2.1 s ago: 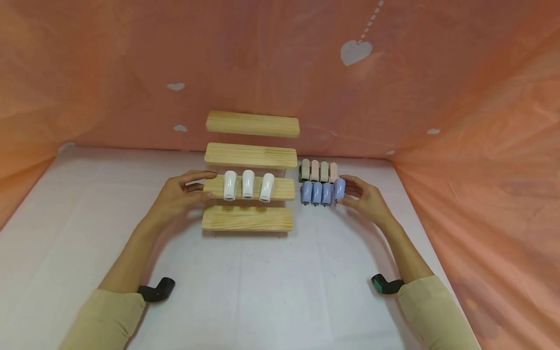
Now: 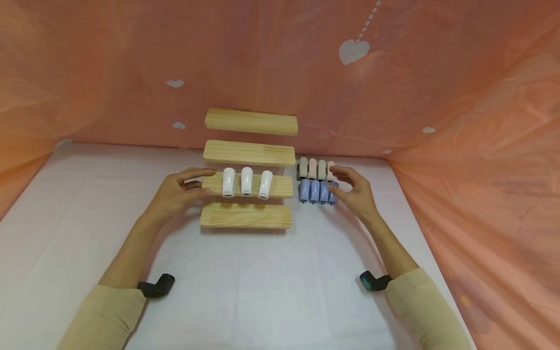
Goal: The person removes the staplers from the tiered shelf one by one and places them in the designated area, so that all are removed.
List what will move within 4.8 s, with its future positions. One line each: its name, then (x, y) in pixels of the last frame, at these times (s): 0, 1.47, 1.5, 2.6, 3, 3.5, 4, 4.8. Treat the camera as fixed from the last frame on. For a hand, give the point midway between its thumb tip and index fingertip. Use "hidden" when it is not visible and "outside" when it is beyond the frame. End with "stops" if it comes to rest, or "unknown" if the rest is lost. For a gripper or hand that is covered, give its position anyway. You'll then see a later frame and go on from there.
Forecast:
white mini stapler: (265, 184) (265, 184) (265, 184) (265, 183) (268, 184) (280, 187) (294, 188) (311, 195)
right hand: (326, 178) (282, 184) (281, 184) (259, 183) (262, 183) (274, 186) (290, 187) (307, 194)

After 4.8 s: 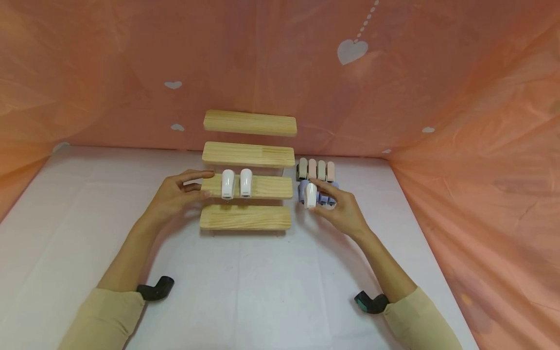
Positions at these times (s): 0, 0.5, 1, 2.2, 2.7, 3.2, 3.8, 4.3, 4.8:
white mini stapler: (311, 195) (314, 203) (313, 209) (312, 213) (315, 217) stops
right hand: (307, 195) (309, 203) (308, 208) (310, 210) (313, 199) (300, 192) (281, 185) (263, 182) (248, 183)

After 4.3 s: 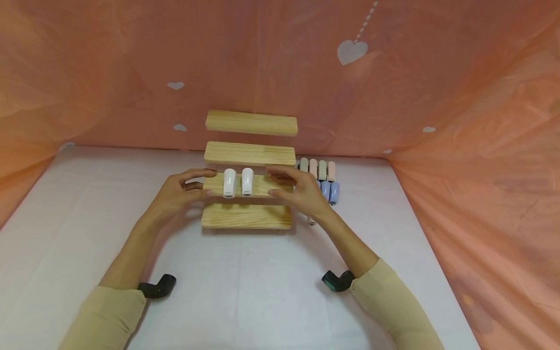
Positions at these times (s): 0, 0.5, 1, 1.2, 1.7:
right hand: (264, 181) (249, 182) (241, 183) (242, 183) (248, 183)

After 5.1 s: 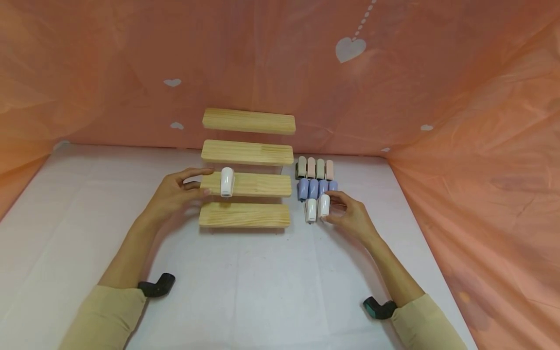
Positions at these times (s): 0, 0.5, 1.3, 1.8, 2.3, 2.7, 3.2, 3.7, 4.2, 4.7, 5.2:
right hand: (320, 206) (317, 210) (322, 207) (318, 197) (303, 190) (287, 186) (263, 182) (241, 181) (223, 183) (221, 183) (228, 183)

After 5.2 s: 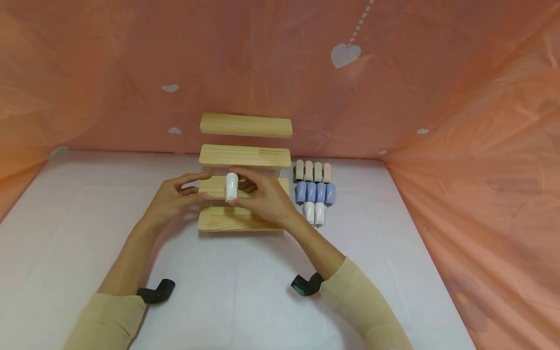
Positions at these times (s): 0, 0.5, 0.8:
white mini stapler: (232, 187) (244, 188) (253, 189)
right hand: (225, 186) (239, 188) (247, 189)

